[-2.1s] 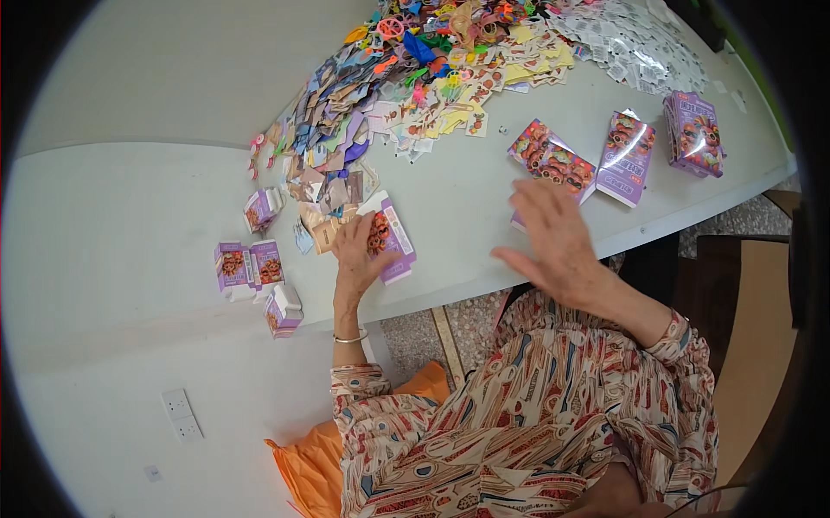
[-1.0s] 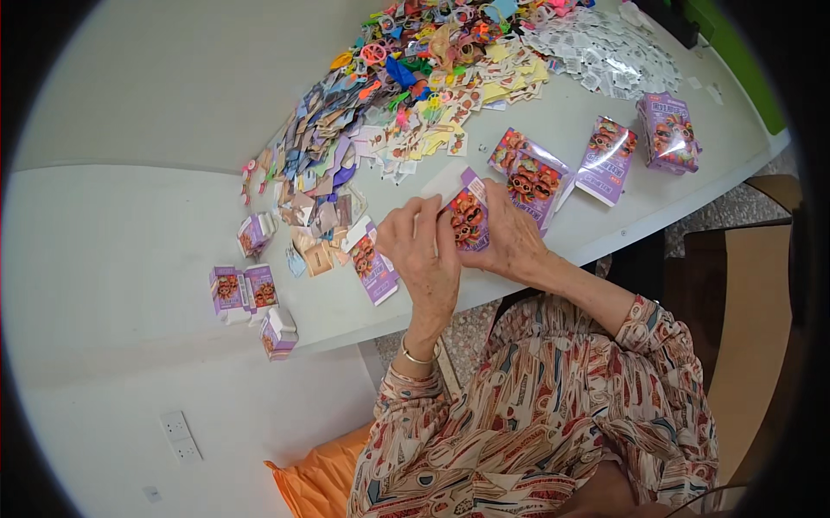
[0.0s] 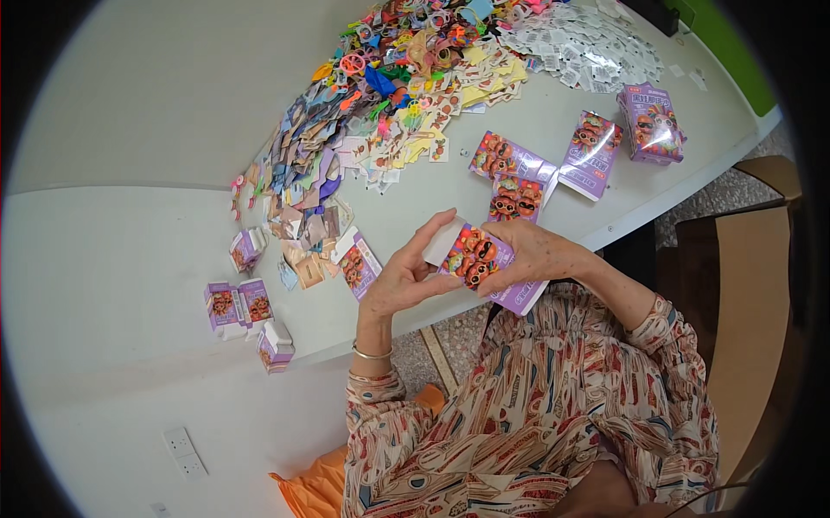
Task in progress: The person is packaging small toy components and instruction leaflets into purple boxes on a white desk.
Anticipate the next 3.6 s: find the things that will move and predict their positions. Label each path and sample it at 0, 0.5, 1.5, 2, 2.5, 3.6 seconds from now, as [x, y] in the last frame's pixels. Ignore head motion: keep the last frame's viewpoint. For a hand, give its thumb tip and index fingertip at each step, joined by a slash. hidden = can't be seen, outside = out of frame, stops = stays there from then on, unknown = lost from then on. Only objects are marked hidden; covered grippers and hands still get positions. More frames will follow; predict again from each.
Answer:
purple toy box: [490, 267] [490, 272] [503, 267] [512, 262] [513, 269] [519, 274]
left hand: [457, 286]/[447, 214] [470, 282]/[451, 219] [473, 265]/[462, 224] [467, 255]/[461, 223] [467, 248]/[468, 228] [470, 258]/[473, 236]
right hand: [484, 295]/[480, 258] [484, 300]/[482, 258] [489, 283]/[482, 251] [501, 244]/[497, 247] [499, 253]/[505, 249] [499, 243]/[507, 244]

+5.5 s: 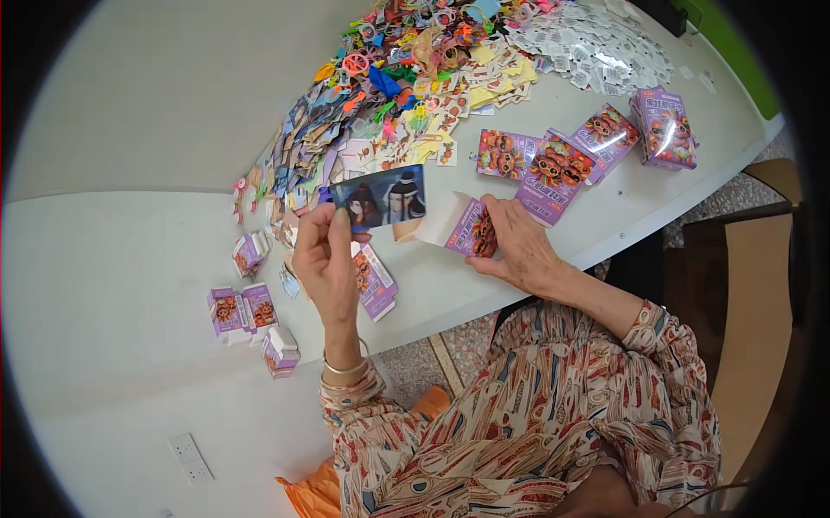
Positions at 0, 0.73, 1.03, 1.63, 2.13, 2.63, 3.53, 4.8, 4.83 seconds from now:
purple toy box: [476, 229] [474, 237] [481, 243] [463, 245] [466, 225] [517, 203] [492, 232] stops
purple toy box: [555, 176] [555, 176] [555, 176] [553, 165] [489, 186] [523, 165] [488, 214] [483, 205] [483, 205]
dark character card: [380, 198] [448, 228] hidden hidden hidden hidden hidden hidden hidden
tan paper card: [407, 231] [407, 231] [407, 231] [407, 231] [407, 231] [407, 231] [432, 226] [457, 259] [457, 259]
left hand: [340, 213]/[342, 206] [425, 242]/[425, 229] [484, 200]/[476, 168] [531, 175]/[522, 146] [443, 242]/[469, 230] [429, 222]/[412, 192] [427, 233]/[407, 207] [461, 264]/[431, 236] [460, 262]/[431, 237]
right hand: [475, 262]/[485, 197] [478, 265]/[485, 205] [476, 266]/[485, 211] [471, 270]/[481, 211] [498, 200]/[510, 196] [517, 225]/[518, 188] [516, 250]/[513, 206] [512, 244]/[512, 201] [512, 244]/[513, 201]

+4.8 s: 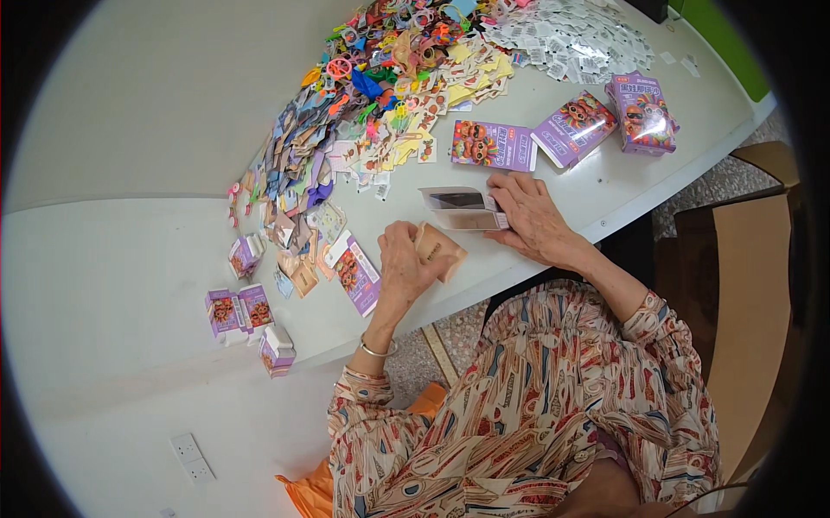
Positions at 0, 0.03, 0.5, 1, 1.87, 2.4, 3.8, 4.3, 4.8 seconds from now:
purple toy box: [472, 220] [472, 220] [473, 215] [480, 215] [492, 147] [487, 190] [499, 203] stops
purple toy box: [464, 199] [464, 199] [462, 194] [460, 194] [442, 208] [427, 219] stops
tan paper card: [440, 253] [440, 252] [440, 225] hidden hidden hidden hidden hidden hidden
pink gem sticker sheet: [327, 220] [327, 220] [327, 220] [327, 220] [327, 220] [327, 220] [360, 201] [437, 196] [440, 184]
left hand: [447, 258]/[416, 231] [445, 257]/[416, 232] [398, 239]/[400, 230] [454, 230]/[462, 213] [471, 180]/[447, 132] [496, 204]/[478, 177] [329, 208]/[333, 217] [399, 196]/[401, 191] [416, 185]/[415, 177]
right hand: [495, 236]/[493, 194] [495, 236]/[493, 194] [494, 237]/[492, 193] [499, 238]/[493, 197] [512, 166]/[506, 116] [498, 231]/[516, 143] [504, 239]/[514, 175] stops

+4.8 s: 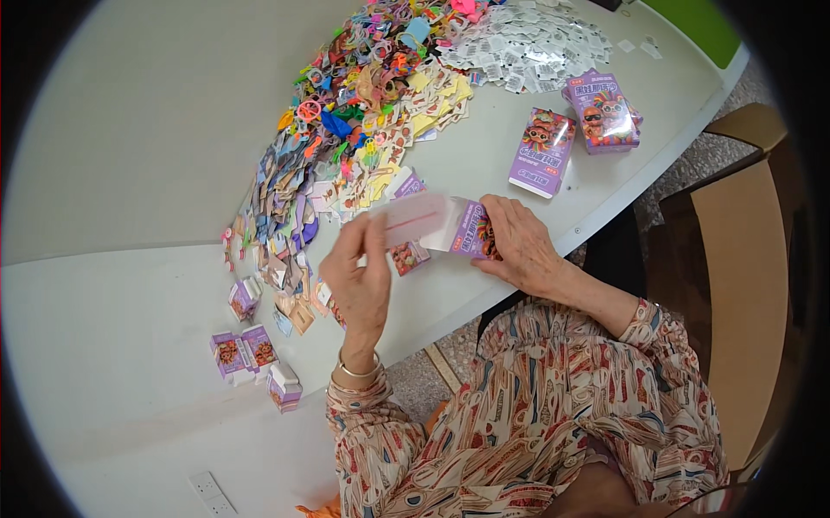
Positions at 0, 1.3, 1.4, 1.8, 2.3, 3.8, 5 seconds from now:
purple toy box: [475, 229] [418, 245] stops
purple toy box: [542, 153] [542, 153] [542, 153] [474, 165] [457, 162] [480, 170] [492, 170]
purple toy box: [603, 111] [551, 108] [555, 99] stops
pink gem sticker sheet: [410, 219] [426, 240] [427, 242] [437, 242] [400, 202] hidden hidden
left hand: [386, 224]/[386, 217] [395, 241]/[396, 235] [394, 243]/[395, 237] [406, 242]/[407, 236] [364, 204]/[369, 202] [446, 149]/[449, 137] [400, 175]/[383, 160]
right hand: [483, 263]/[484, 202] [521, 156]/[511, 116] [526, 141]/[519, 101] [499, 161]/[462, 128] [486, 164]/[479, 142] [508, 166]/[492, 152] [520, 169]/[510, 159]

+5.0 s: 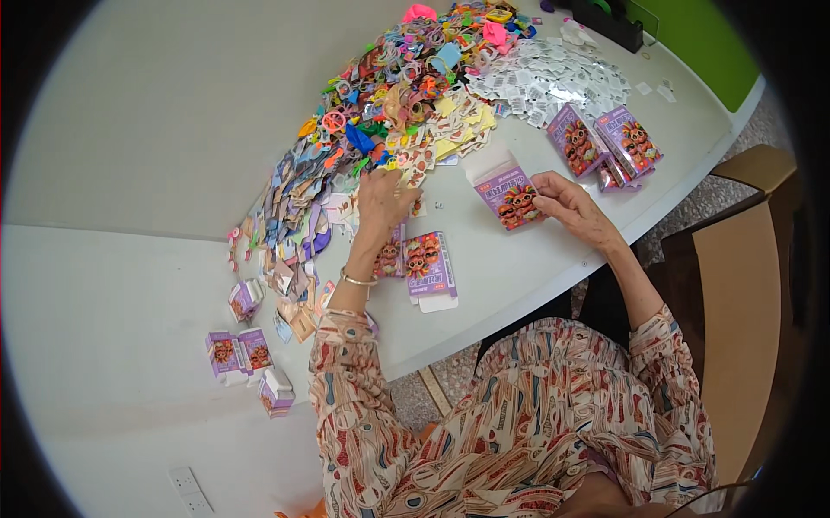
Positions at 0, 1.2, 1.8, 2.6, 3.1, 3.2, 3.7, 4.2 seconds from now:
purple toy box: [510, 198] [504, 199] [501, 207] [521, 201] [521, 201] [521, 201] [518, 203] [529, 195]
small picture sticker: [412, 181] [487, 161] hidden hidden hidden hidden hidden hidden
yellow-backed sticker: hidden hidden hidden [446, 185] [474, 170] [479, 166] [506, 152] [508, 151]
left hand: [418, 194]/[402, 177] [478, 156]/[482, 146] [488, 179]/[497, 169] [439, 174]/[442, 163] [428, 312]/[438, 292] [431, 320]/[439, 299] [442, 310]/[443, 293] [502, 149]/[492, 143]
right hand: [536, 199]/[527, 189] [531, 202]/[523, 192] [527, 210]/[525, 194] [510, 180]/[512, 182] [520, 164]/[524, 164] [524, 172]/[526, 172] [507, 204]/[529, 149] [516, 230]/[540, 175]

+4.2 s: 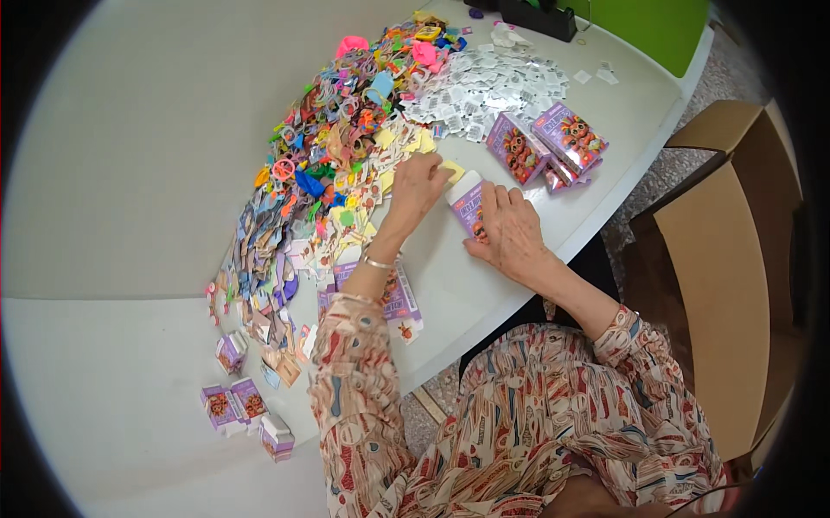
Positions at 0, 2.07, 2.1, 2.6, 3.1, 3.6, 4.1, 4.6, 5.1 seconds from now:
purple toy box: [477, 212] [510, 213] [510, 214] [507, 214] [495, 207] [489, 207] [473, 213] [490, 206] [496, 209]
small silver sachet: hidden hidden hidden [456, 119] [457, 163] hidden hidden hidden hidden
small pink toy packet: hidden hidden hidden hidden hidden hidden [347, 141] [405, 186] [429, 182]
left hand: [446, 170]/[436, 166] [474, 137]/[463, 137] [471, 136]/[461, 137] [456, 117]/[448, 118] [448, 169]/[441, 161] [404, 155]/[400, 148] [342, 148]/[342, 147] [374, 194]/[376, 190] [429, 182]/[426, 170]
right hand: [473, 247]/[487, 189] [499, 246]/[527, 186] [499, 246]/[526, 186] [497, 248]/[521, 188] [488, 241]/[509, 182] [481, 238]/[502, 185] [470, 241]/[491, 188] [476, 236]/[507, 179] [483, 239]/[516, 180]

